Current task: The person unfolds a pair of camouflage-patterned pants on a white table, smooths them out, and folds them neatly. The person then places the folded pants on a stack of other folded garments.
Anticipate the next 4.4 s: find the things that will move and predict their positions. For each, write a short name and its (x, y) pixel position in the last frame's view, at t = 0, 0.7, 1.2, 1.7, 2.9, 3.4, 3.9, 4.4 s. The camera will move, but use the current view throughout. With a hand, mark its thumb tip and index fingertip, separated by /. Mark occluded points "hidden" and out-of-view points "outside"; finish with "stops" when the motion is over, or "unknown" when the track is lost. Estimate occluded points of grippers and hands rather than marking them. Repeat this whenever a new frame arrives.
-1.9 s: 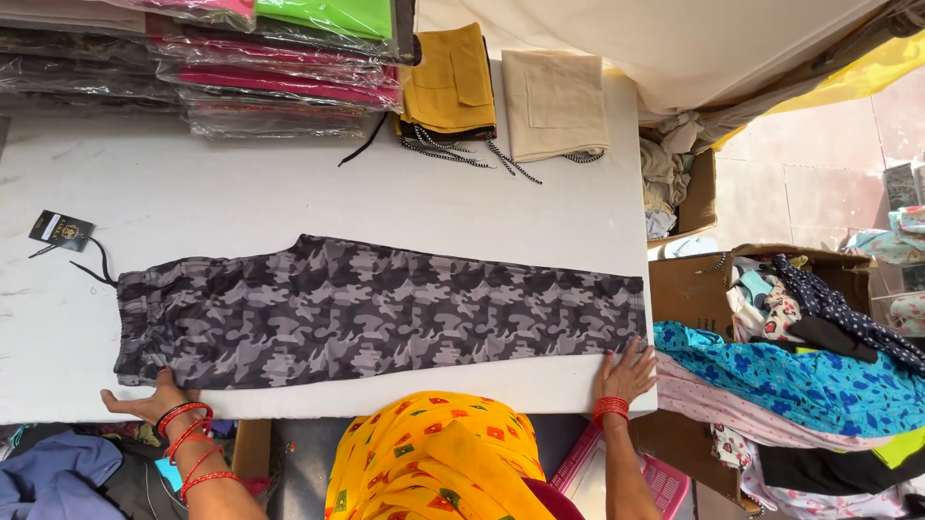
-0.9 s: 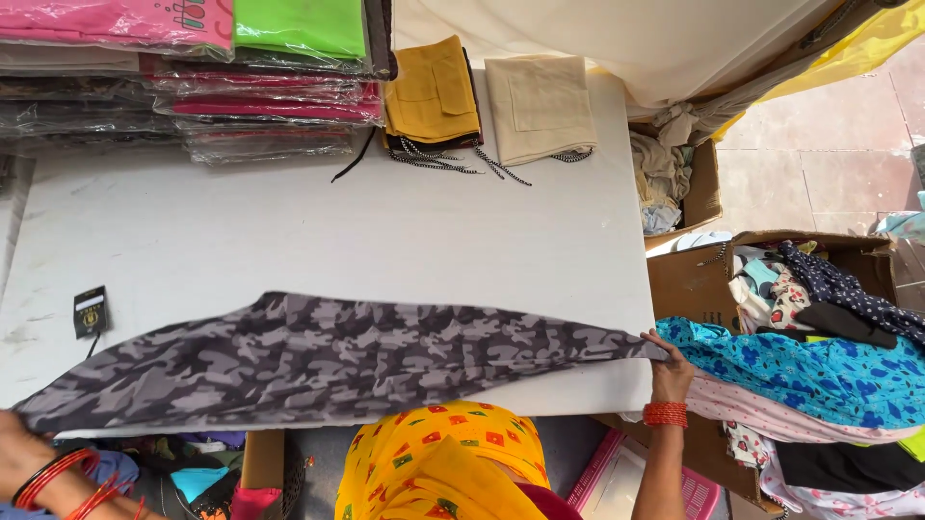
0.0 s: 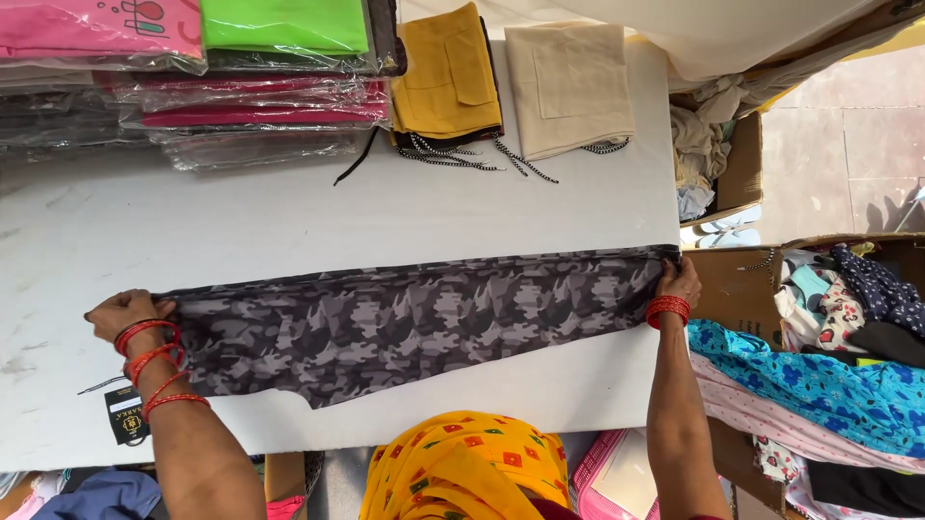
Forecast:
left hand: (145, 292)/(132, 292) (381, 387)/(352, 364) (380, 378)/(354, 351) (322, 409)/(309, 396) (318, 401)/(307, 406) (348, 359)/(310, 340) (325, 334)/(294, 314) (279, 248)/(250, 229)
right hand: (665, 259)/(673, 260) (582, 268)/(601, 240) (620, 236)/(648, 215) (651, 286)/(676, 266) (650, 286)/(678, 266) (528, 296)/(545, 264) (617, 265)/(643, 243) (643, 255)/(679, 241)

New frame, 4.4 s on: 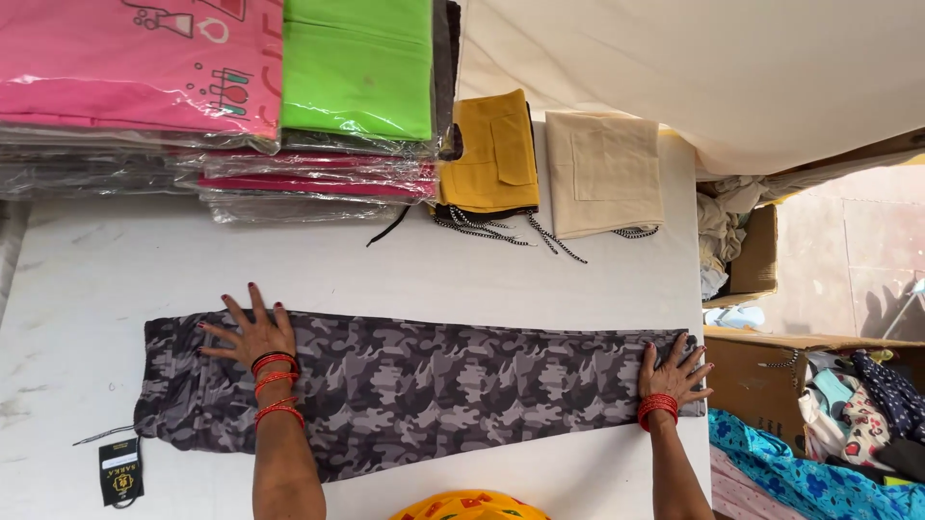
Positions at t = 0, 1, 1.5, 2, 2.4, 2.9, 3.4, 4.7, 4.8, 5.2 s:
grey camouflage pants: (412, 387) (380, 383) (385, 382) (387, 381) (409, 377) (402, 291) (416, 370) (416, 402) stops
left hand: (280, 305)/(253, 283) (395, 425)/(377, 391) (256, 358)/(244, 352) (172, 308)/(186, 286) (146, 314)/(163, 294) (31, 310)/(42, 309) (142, 457)/(160, 440) (430, 465)/(438, 459) (443, 472)/(439, 470) (428, 444)/(421, 406)
right hand: (651, 344)/(687, 332) (444, 426)/(451, 383) (647, 335)/(659, 309) (645, 352)/(638, 330) (646, 350)/(636, 339) (716, 319)/(722, 311) (685, 389)/(683, 381) (497, 361)/(495, 329) (493, 368)/(495, 333) (501, 412)/(508, 372)

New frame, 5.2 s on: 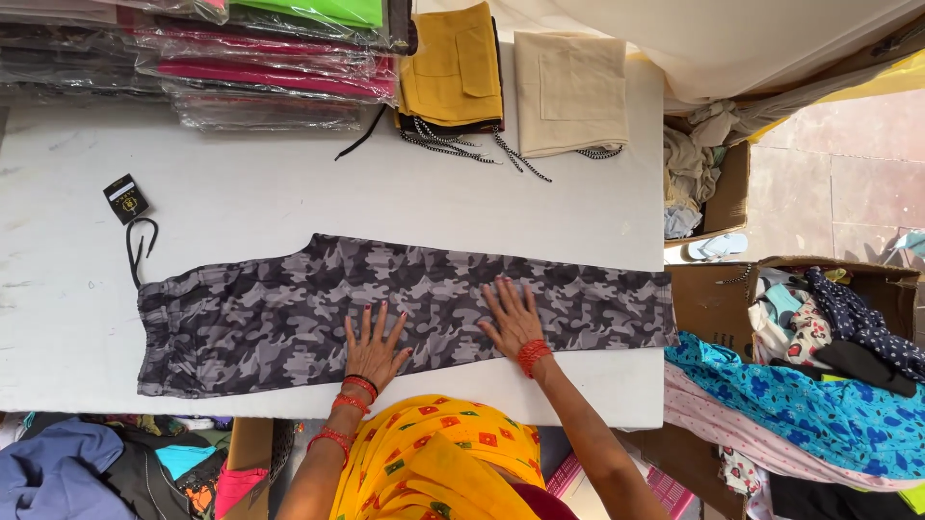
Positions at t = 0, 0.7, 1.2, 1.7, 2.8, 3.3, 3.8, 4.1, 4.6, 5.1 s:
grey camouflage pants: (402, 306) (412, 308) (411, 311) (412, 307) (416, 320) (416, 321) (415, 316) (398, 322) (413, 317) (414, 312)
left hand: (410, 348)/(403, 314) (418, 293)/(408, 259) (419, 294)/(407, 260) (418, 287)/(408, 253) (334, 281)/(342, 273) (359, 281)/(356, 273) (398, 283)/(397, 249) (394, 280)/(386, 247) (385, 289)/(368, 257) (392, 286)/(373, 254)
right hand: (480, 320)/(487, 283) (515, 310)/(529, 276) (663, 273)/(673, 272) (581, 288)/(601, 264) (546, 345)/(554, 318) (548, 343)/(556, 317) (539, 338)/(550, 312) (394, 298)/(409, 259) (507, 265)/(520, 233) (632, 273)/(668, 256)

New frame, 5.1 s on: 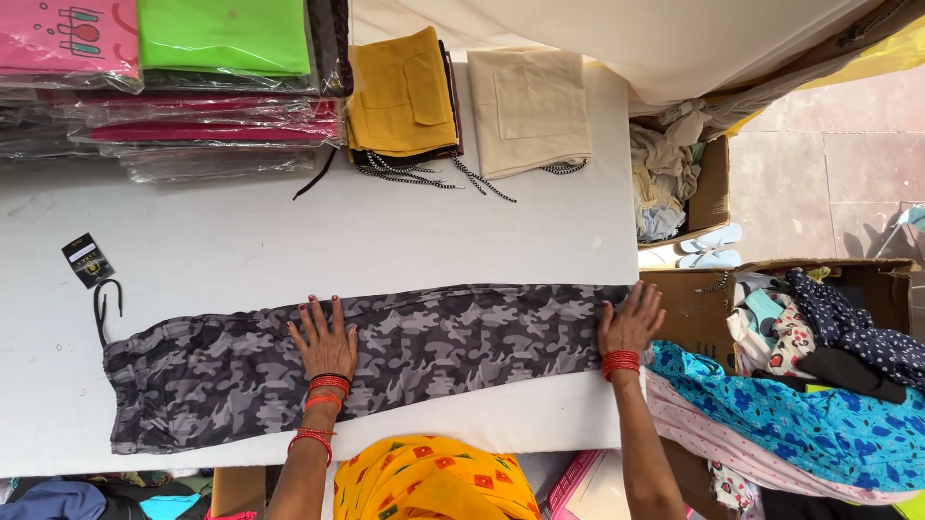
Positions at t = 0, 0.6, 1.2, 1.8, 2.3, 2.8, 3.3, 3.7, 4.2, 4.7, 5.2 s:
grey camouflage pants: (383, 354) (379, 350) (378, 349) (299, 357) (293, 362) (300, 351) (293, 359) (299, 362) (368, 354) (395, 363) (368, 349)
left hand: (361, 326)/(339, 295) (412, 377)/(402, 344) (405, 362)/(400, 342) (311, 337)/(328, 334) (338, 334)/(339, 324) (301, 346)/(291, 329) (309, 352)/(290, 324) (328, 346)/(310, 313) (395, 338)/(380, 301) (444, 347)/(455, 319) (427, 392)/(440, 386)
right hand: (607, 299)/(643, 280) (626, 305)/(651, 287) (624, 309)/(627, 309) (335, 419)/(321, 390) (364, 426)/(354, 405) (412, 385)/(409, 374) (459, 315)/(488, 305) (456, 318)/(467, 317) (535, 318)/(532, 316) (516, 336)/(511, 327) (319, 335)/(330, 317)

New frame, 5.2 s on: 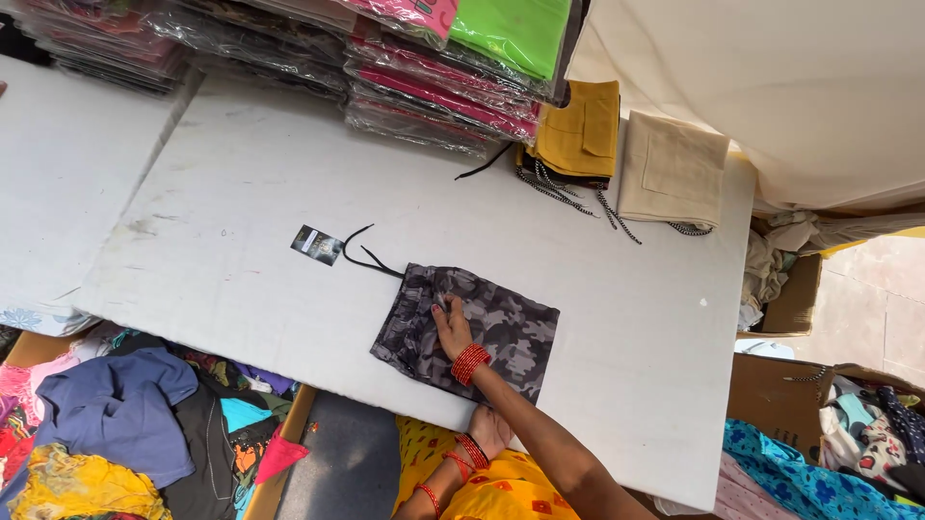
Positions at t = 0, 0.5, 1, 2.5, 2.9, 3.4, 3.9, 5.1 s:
grey camouflage pants: (470, 332) (454, 317) (473, 323) (492, 331) (490, 321) (477, 322) (487, 323) (685, 168)
left hand: (493, 397)/(508, 394) (479, 415)/(488, 429) (477, 320)/(479, 285) (476, 315)/(492, 321) (424, 259)/(405, 234) (417, 302)/(386, 294) (411, 302)/(396, 289) (581, 196)/(586, 154)
right hand: (434, 304)/(442, 294) (404, 318)/(400, 301) (497, 319)/(520, 291) (562, 393)/(585, 378) (542, 368)/(568, 351) (530, 338)/(559, 331) (519, 338)/(538, 327) (705, 204)/(708, 194)

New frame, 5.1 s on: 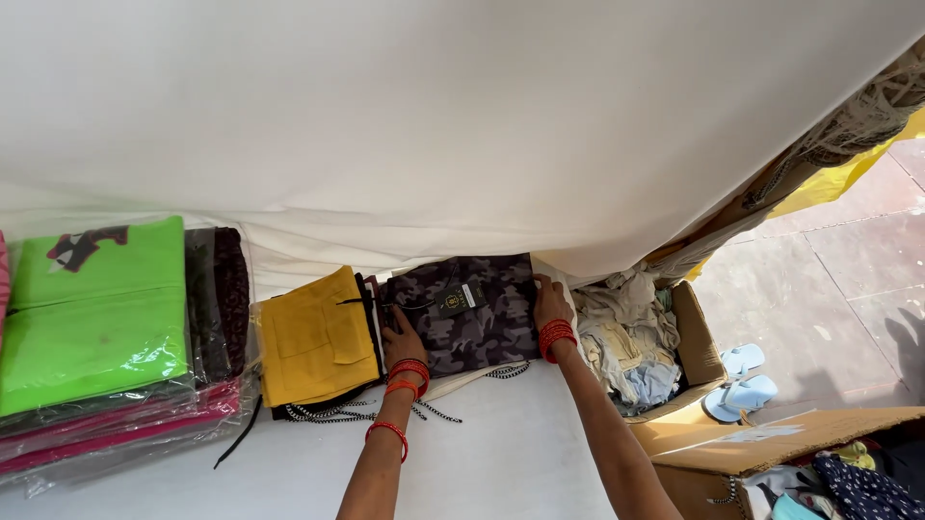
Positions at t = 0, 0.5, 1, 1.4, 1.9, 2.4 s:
grey camouflage pants: (462, 313) (464, 318) (469, 328) (484, 345) stops
left hand: (412, 347)/(391, 302) (411, 351)/(396, 310) (446, 433)/(416, 408) outside outside outside
right hand: (540, 288)/(539, 273) (536, 300)/(542, 276) (461, 349)/(467, 316) (484, 448)/(491, 414) outside outside

